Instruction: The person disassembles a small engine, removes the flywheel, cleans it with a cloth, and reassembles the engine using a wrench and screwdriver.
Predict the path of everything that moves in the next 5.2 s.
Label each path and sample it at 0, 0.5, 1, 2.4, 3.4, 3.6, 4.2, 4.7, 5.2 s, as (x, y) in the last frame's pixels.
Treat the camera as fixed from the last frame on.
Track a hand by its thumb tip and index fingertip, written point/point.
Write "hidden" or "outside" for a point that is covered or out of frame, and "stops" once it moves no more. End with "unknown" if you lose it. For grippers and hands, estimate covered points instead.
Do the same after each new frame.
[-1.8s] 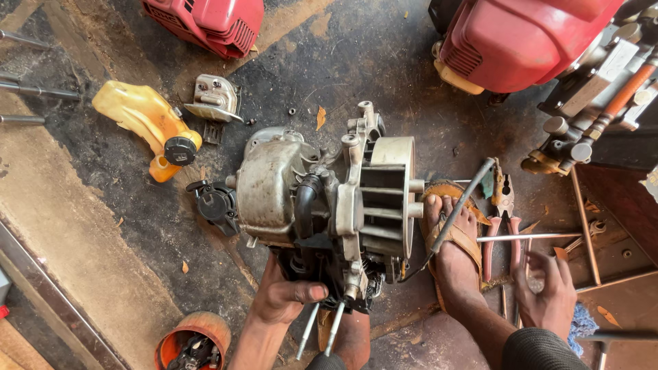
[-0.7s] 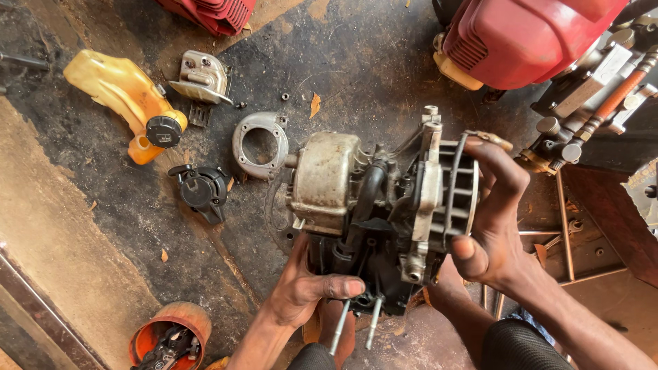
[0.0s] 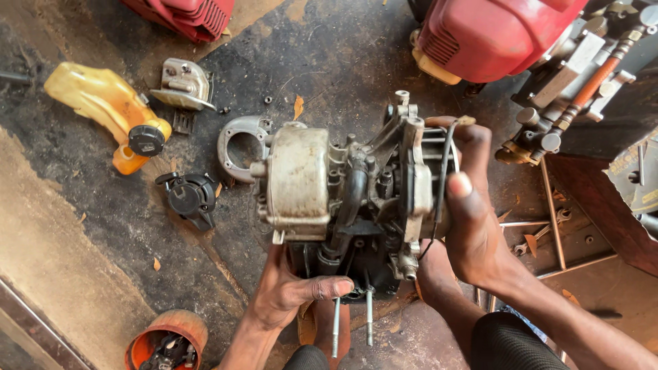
small metal engine block: (352, 200) (349, 199) (365, 195) (402, 222) (394, 223) (387, 217) (378, 211) (360, 207) (357, 202)
finned metal flywheel: (440, 170) (443, 182) (470, 183) hidden hidden hidden hidden (459, 200) (445, 191)
left hand: (338, 289)/(325, 215) (338, 292)/(330, 220) (347, 281)/(329, 206) (363, 312)/(339, 202) (349, 316)/(310, 198) (351, 307)/(332, 218) (352, 298)/(342, 226) (335, 287)/(320, 210) (332, 280)/(325, 227)
right hand: (457, 178)/(438, 128) (464, 163)/(430, 134) (499, 193)/(459, 123) (457, 255)/(452, 244) (506, 175)/(468, 184) (472, 185)/(472, 159) (463, 139)/(462, 134) (457, 264)/(459, 143) (441, 247)/(468, 122)

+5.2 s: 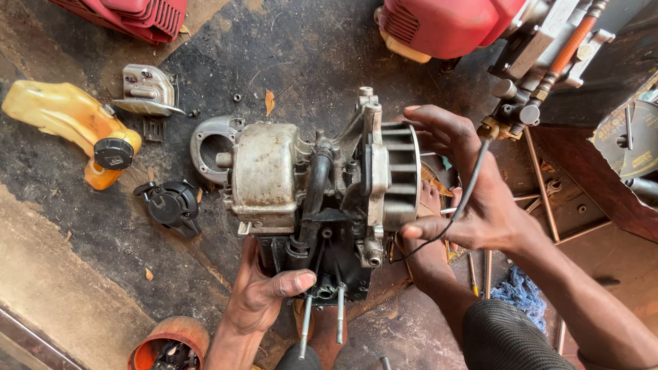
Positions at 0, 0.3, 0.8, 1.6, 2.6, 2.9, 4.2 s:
small metal engine block: (321, 197) (321, 197) (332, 198) (326, 195) (327, 193) (331, 196) (376, 214)
finned metal flywheel: (401, 177) (404, 174) (415, 179) (407, 173) (409, 171) (412, 171) hidden
left hand: (307, 278)/(299, 224) (308, 281)/(289, 211) (314, 283)/(295, 207) (310, 279)/(296, 211) (315, 281)/(304, 218) (313, 285)/(290, 212) (339, 313)/(282, 205)
right hand: (402, 235)/(417, 103) (424, 182)/(404, 128) (421, 117)/(386, 136) (408, 209)/(392, 110) (414, 158)/(382, 128) (420, 151)/(386, 127) (449, 205)/(447, 181)

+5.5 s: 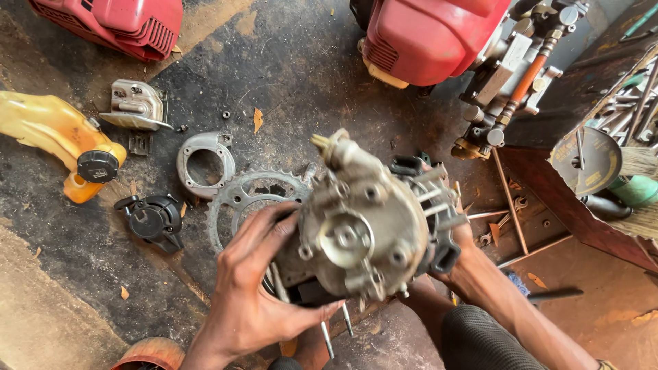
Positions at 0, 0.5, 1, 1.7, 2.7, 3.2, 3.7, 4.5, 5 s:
small metal engine block: (365, 226) (329, 202) (279, 208) (326, 207) (371, 131) (397, 99) (401, 96) (452, 116) (418, 201)
finned metal flywheel: hidden (422, 190) (348, 182) (442, 196) hidden hidden hidden hidden hidden
T-handle socket wrench: (513, 211) (513, 211) (512, 205) (532, 224) (583, 250) (544, 181) (559, 161) (614, 199) (508, 96)
left hand: (336, 302)/(308, 218) (297, 282)/(293, 211) (255, 282)/(253, 226) (299, 312)/(257, 201) (356, 210)/(313, 140) (379, 182)/(339, 101) (381, 174)/(348, 91) (393, 208)/(434, 99) (350, 254)/(392, 156)
right hand: (443, 200)/(420, 208) (464, 204)/(460, 198) (509, 238)/(525, 226) (542, 279)/(533, 273) (525, 282)/(508, 273) (558, 252)/(542, 250) (558, 238)/(542, 238) (548, 229)/(528, 223) (476, 157)/(450, 146)

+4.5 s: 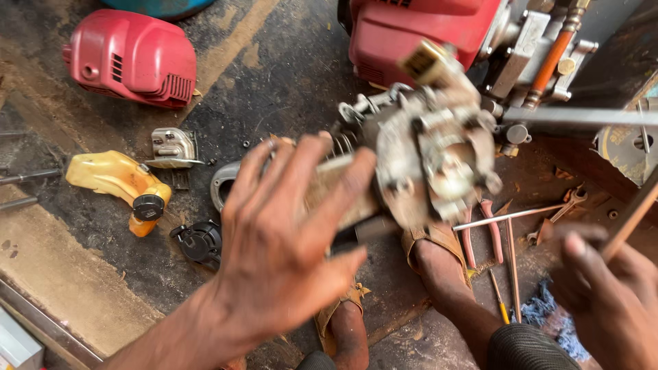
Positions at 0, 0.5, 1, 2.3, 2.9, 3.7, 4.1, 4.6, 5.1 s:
small metal engine block: (396, 159) (399, 230) (349, 266) (334, 285) (325, 282) (329, 267) (336, 264) (336, 254) (334, 247)
T-handle socket wrench: (640, 206) (487, 109) (461, 169) (460, 327) (418, 322) outside (497, 306) (431, 306) outside
left hand: (357, 250)/(362, 155) (325, 294)/(341, 206) (289, 288)/(302, 225) (304, 295)/(296, 250) (304, 291)/(281, 252) (310, 275)/(284, 238) (313, 272)/(290, 232) (315, 261)/(291, 228) (309, 264)/(286, 223)
right hand: (568, 239)/(548, 231) (468, 172)/(445, 158) (450, 237)/(433, 200) outside/(506, 361) outside outside outside (462, 351)/(475, 361) outside

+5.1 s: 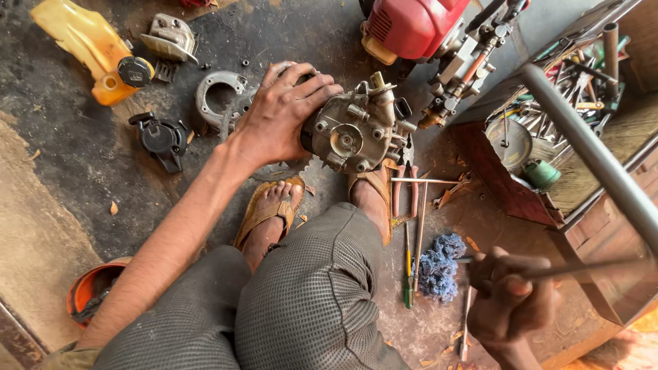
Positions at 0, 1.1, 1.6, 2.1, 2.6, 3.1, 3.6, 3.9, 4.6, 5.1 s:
T-handle socket wrench: (596, 267) (546, 276) (492, 187) (437, 165) (421, 179) (438, 200) (412, 174) (450, 195) (516, 255) (542, 292)
left hand: (314, 151)/(333, 90) (322, 136)/(336, 87) (319, 138)/(335, 85) (322, 139)/(330, 84) (322, 147)/(333, 86) (321, 149)/(337, 86) (318, 148)/(335, 84) (308, 139)/(334, 81) (318, 141)/(334, 84) (313, 138)/(326, 84)
right hand: (476, 244)/(466, 251) (453, 246)/(443, 242) (457, 238)/(442, 249) (433, 218)/(429, 227) (418, 216)/(415, 222) (426, 223)/(417, 238) (421, 211)/(415, 225) (447, 231)/(433, 237) (439, 242)/(430, 237) (430, 230)/(426, 243)

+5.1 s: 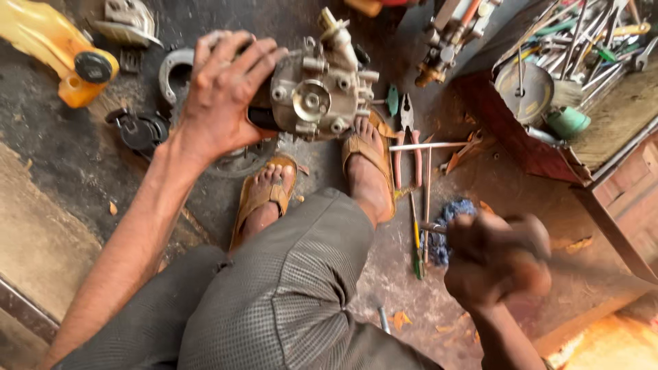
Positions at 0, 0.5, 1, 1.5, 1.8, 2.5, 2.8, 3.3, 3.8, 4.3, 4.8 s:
small metal engine block: (317, 90) (309, 94) (308, 86) (246, 15) (128, 86) (207, 130) (209, 130) (194, 110) (189, 108) (199, 100) (170, 91)
T-handle socket wrench: (560, 262) (403, 116) (433, 148) (457, 173) (454, 159) hidden hidden hidden hidden hidden hidden
left hand: (281, 118)/(279, 53) (289, 122)/(277, 55) (280, 123)/(272, 47) (241, 89)/outside (179, 177)/(165, 136) (199, 198)/(233, 180) (184, 186)/(225, 177) (142, 198)/(189, 181) (163, 200)/(146, 183) (159, 129)/(141, 72) (205, 121)/(165, 131)
right hand: (424, 204)/(423, 216) (406, 167)/(401, 184) (441, 185)/(444, 197) (453, 196)/(457, 207) (442, 177)/(451, 175) (189, 100)/(167, 3) (196, 82)/(185, 24) (217, 83)/(211, 23) (245, 103)/(245, 47) (249, 104)/(240, 50) (243, 96)/(219, 51)

